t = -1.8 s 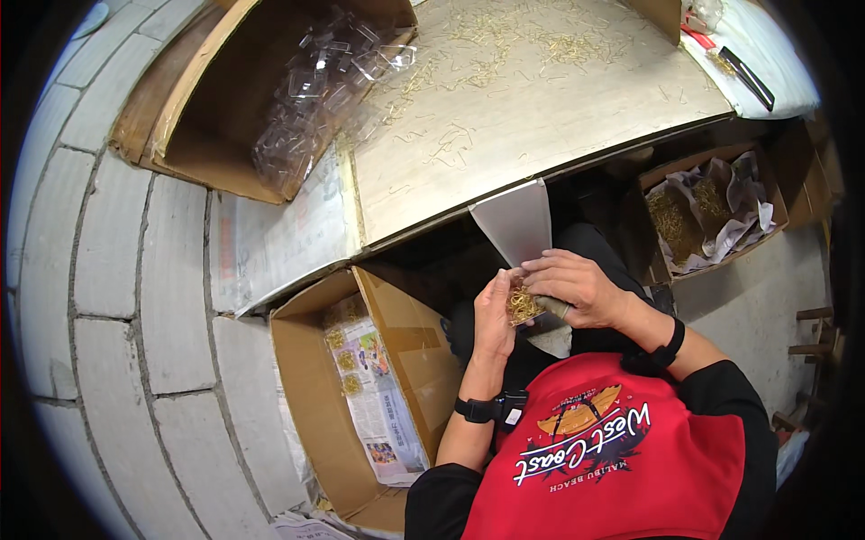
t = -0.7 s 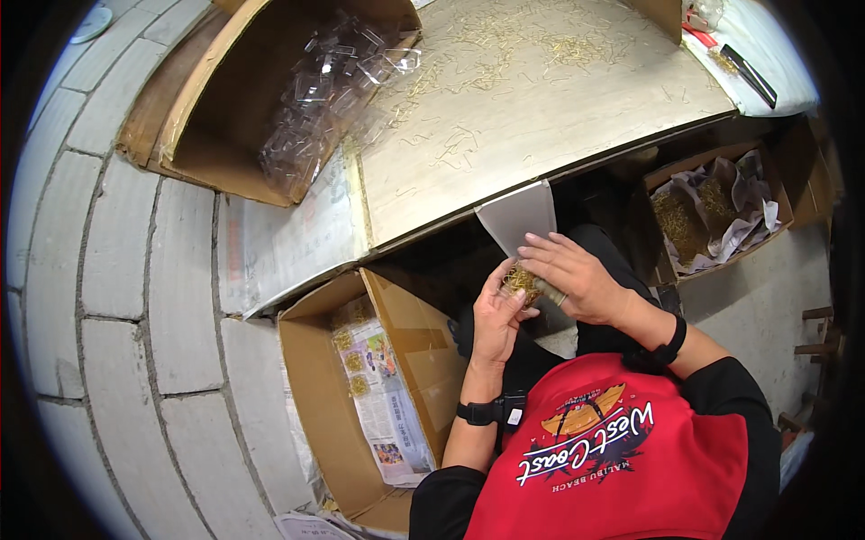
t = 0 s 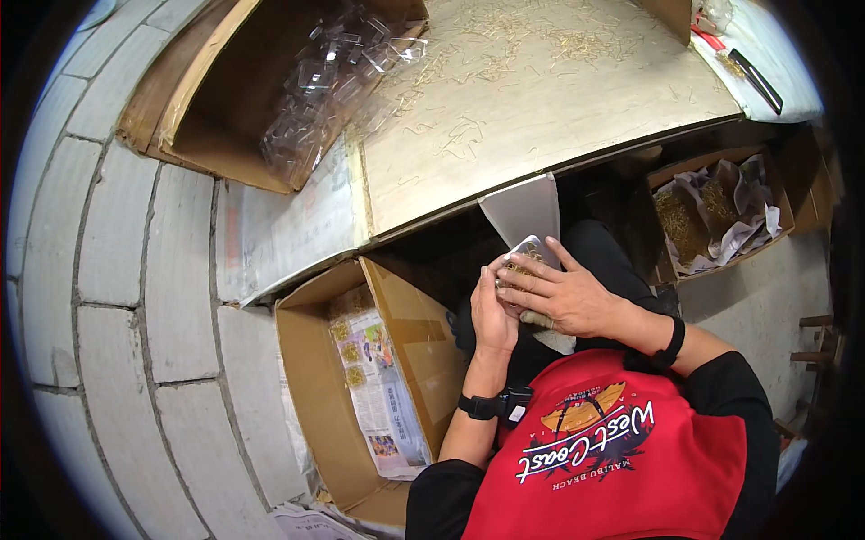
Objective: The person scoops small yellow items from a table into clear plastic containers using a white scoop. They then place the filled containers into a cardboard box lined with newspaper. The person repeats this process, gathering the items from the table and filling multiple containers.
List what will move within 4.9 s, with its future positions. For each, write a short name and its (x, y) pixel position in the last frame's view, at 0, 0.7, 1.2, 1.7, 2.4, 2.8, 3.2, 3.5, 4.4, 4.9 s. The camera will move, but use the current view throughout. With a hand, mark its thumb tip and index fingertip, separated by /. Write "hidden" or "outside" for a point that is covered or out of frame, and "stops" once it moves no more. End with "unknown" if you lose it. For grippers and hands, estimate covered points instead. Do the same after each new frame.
clear plastic container: (527, 274) (532, 275) (526, 281) (517, 276) (531, 279) (326, 316) (396, 322) (407, 324) hidden hidden
clear plastic container: hidden hidden hidden hidden hidden hidden hidden hidden (376, 111) (388, 161)
left hand: (482, 269)/(510, 255) (501, 270)/(521, 252) (495, 272)/(521, 258) (494, 264)/(508, 252) (490, 259)/(519, 253) (303, 334)/(312, 325) (384, 328)/(384, 324) (399, 335)/(397, 329) (386, 116)/(359, 95) (344, 167)/(377, 144)
right hand: (534, 317)/(507, 291) (526, 300)/(523, 286) (535, 284)/(525, 271) (541, 291)/(520, 261) (545, 249)/(542, 244) (538, 227)/(529, 217) (548, 238)/(543, 236) (524, 243)/(519, 238) (498, 128)/(485, 105) (492, 129)/(490, 108)

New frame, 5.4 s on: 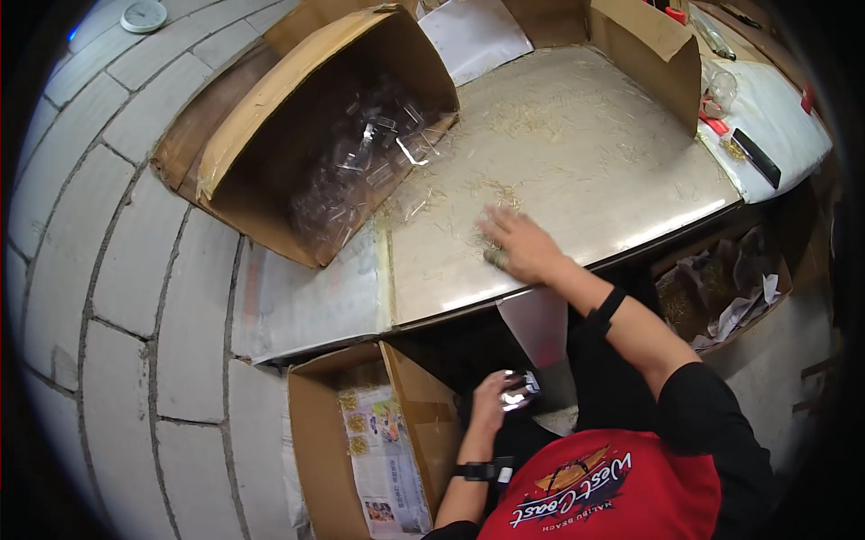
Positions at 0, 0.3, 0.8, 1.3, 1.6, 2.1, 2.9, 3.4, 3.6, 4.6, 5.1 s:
clear plastic container: (518, 390) (554, 375) (553, 374) (558, 377) (557, 376) (541, 392) (506, 383) (500, 394) (512, 393) (544, 385) (550, 380)
left hand: (500, 373)/(510, 369) (530, 352)/(552, 349) (528, 355)/(546, 353) (539, 357)/(553, 354) (534, 355)/(551, 352) (525, 370)/(540, 368) (505, 348)/(516, 341) (491, 385)/(504, 381) (502, 385)/(513, 380) (523, 363)/(539, 363) (527, 361)/(546, 360)
right hand: (492, 249)/(490, 219) (510, 266)/(510, 257) (455, 257)/(446, 236) (509, 290)/(500, 269) (573, 344)/(557, 329) (556, 390)/(546, 365) (532, 382)/(526, 351) (605, 167)/(615, 151) (539, 222)/(541, 196) (523, 241)/(526, 215) (536, 248)/(533, 220)

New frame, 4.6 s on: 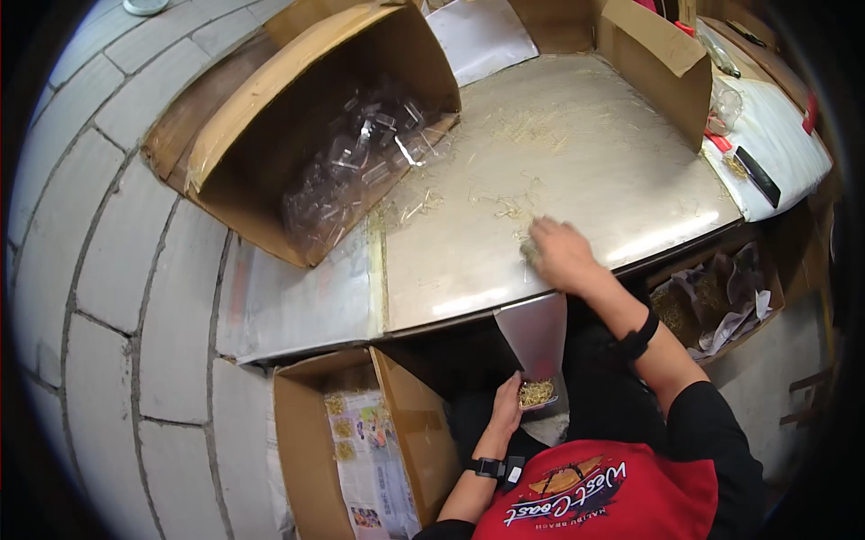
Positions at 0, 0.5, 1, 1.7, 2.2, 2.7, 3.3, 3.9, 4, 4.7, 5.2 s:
clear plastic container: (537, 394) (540, 392) (542, 385) (546, 416) (546, 405) (556, 412) (537, 396) (512, 392) (511, 393) (294, 443) (356, 408)
left hand: (515, 371)/(532, 371) (520, 369)/(539, 368) (525, 358)/(541, 353) (522, 380)/(538, 379) (509, 366)/(539, 365) (515, 368)/(543, 374) (507, 363)/(524, 359) (492, 358)/(500, 353) (492, 358)/(500, 353) (307, 421)/(315, 412) (356, 408)/(355, 403)
right hand: (523, 248)/(526, 221) (537, 256)/(535, 227) (533, 343)/(524, 319) (544, 384)/(536, 373) (549, 385)/(541, 362) (534, 377)/(530, 370) (550, 399)/(539, 371) (541, 357)/(532, 338) (537, 354)/(528, 339) (553, 333)/(544, 324) (553, 356)/(547, 352)

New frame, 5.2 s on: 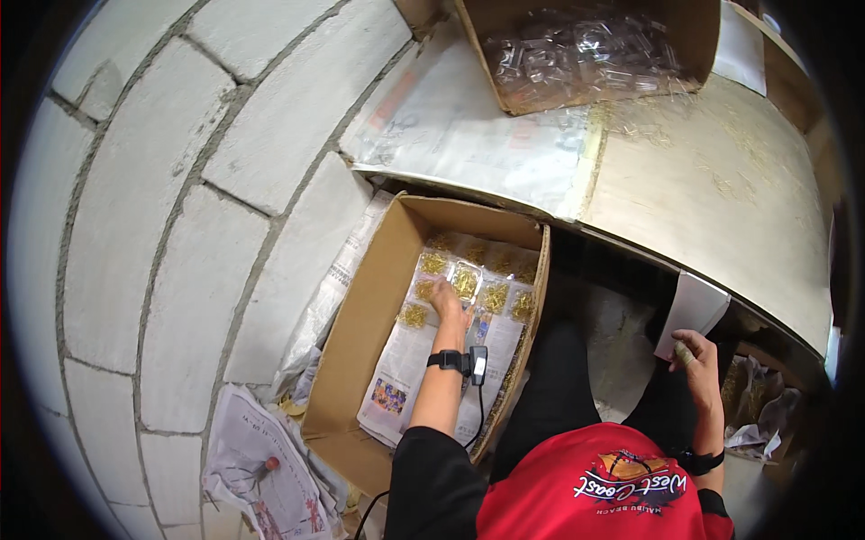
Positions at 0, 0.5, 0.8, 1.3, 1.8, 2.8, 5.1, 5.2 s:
clear plastic container: hidden hidden hidden hidden (612, 118) (630, 299) (602, 364) (601, 363)
left hand: (439, 281)/(440, 275) (443, 299)/(446, 298) (439, 302)/(450, 299) (534, 180)/(534, 178) (620, 141)/(614, 111) (605, 269)/(626, 269) (607, 352)/(611, 345) (605, 349)/(609, 344)
right hand: (678, 345)/(673, 337) (666, 346)/(661, 335) (668, 351)/(666, 340) (754, 178)/(765, 173) (639, 139)/(644, 121) (740, 213)/(737, 199) (777, 252)/(781, 235) (788, 260)/(792, 245)

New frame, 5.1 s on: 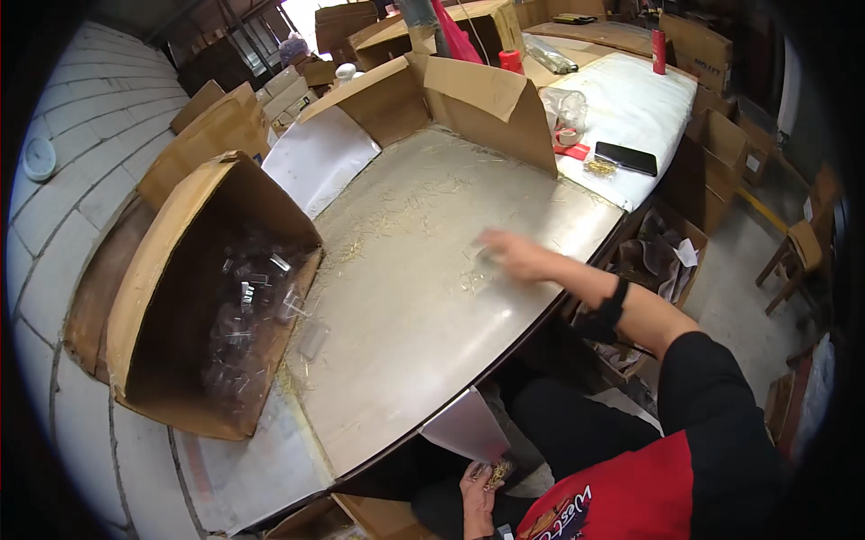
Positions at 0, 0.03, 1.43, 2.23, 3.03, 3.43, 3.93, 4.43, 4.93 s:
clear plastic container: (495, 474) (493, 475) (507, 452) (480, 473) (475, 470) (474, 472) (451, 459) (330, 526) outside
left hand: (485, 468)/(484, 458) (482, 469)/(483, 460) (474, 445)/(491, 436) (450, 471)/(468, 459) (453, 463)/(462, 452) (448, 462)/(460, 451) (414, 466)/(432, 451) outside/(312, 527) outside
right hand: (489, 260)/(479, 240) (504, 246)/(496, 227) (459, 443)/(442, 431) (485, 450)/(475, 446) (492, 464)/(473, 454) (490, 475)/(463, 461) (486, 460)/(460, 441) (476, 453)/(457, 448) (488, 464)/(469, 461)

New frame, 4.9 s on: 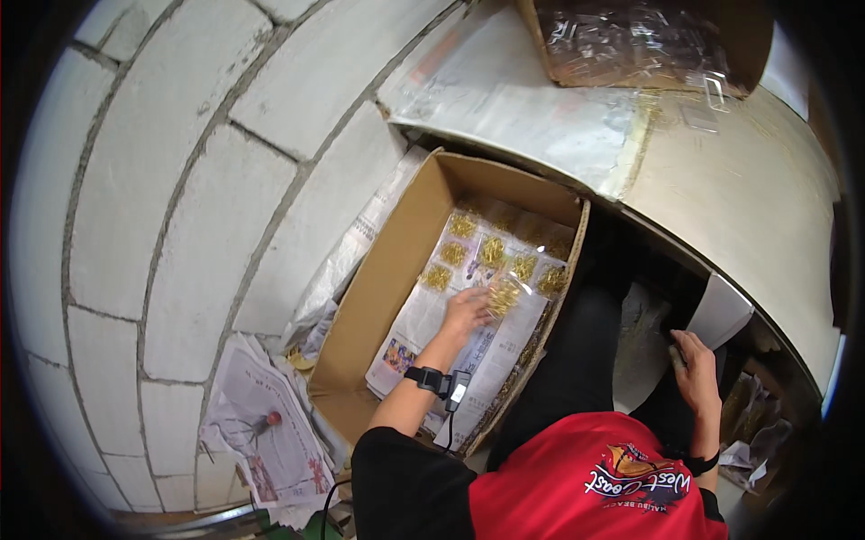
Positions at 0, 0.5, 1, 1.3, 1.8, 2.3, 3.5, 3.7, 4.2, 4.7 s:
clear plastic container: (699, 117) (699, 117) (699, 117) (697, 122) (732, 202) (705, 274) (677, 269) (641, 230) (615, 311) (638, 358)
pile of small gold pins: hidden hidden (761, 143) (749, 168) (770, 226) (770, 226) (770, 226) (770, 226) (759, 216) (740, 256)
left hand: (486, 295)/(487, 290) (498, 315)/(500, 316) (643, 146)/(642, 134) (694, 130)/(688, 106) (732, 214)/(723, 182) (705, 278)/(703, 257) (667, 254)/(664, 256) (632, 220)/(632, 221) (615, 303)/(618, 289) (646, 335)/(652, 337)
right hand: (677, 354)/(676, 333) (707, 331)/(705, 311) (778, 151)/(784, 152) (737, 187)/(745, 164) (744, 213)/(736, 215) (709, 279)/(702, 278) (690, 268)/(686, 265) (710, 232)/(714, 227) (757, 218)/(769, 201) (735, 245)/(738, 223)

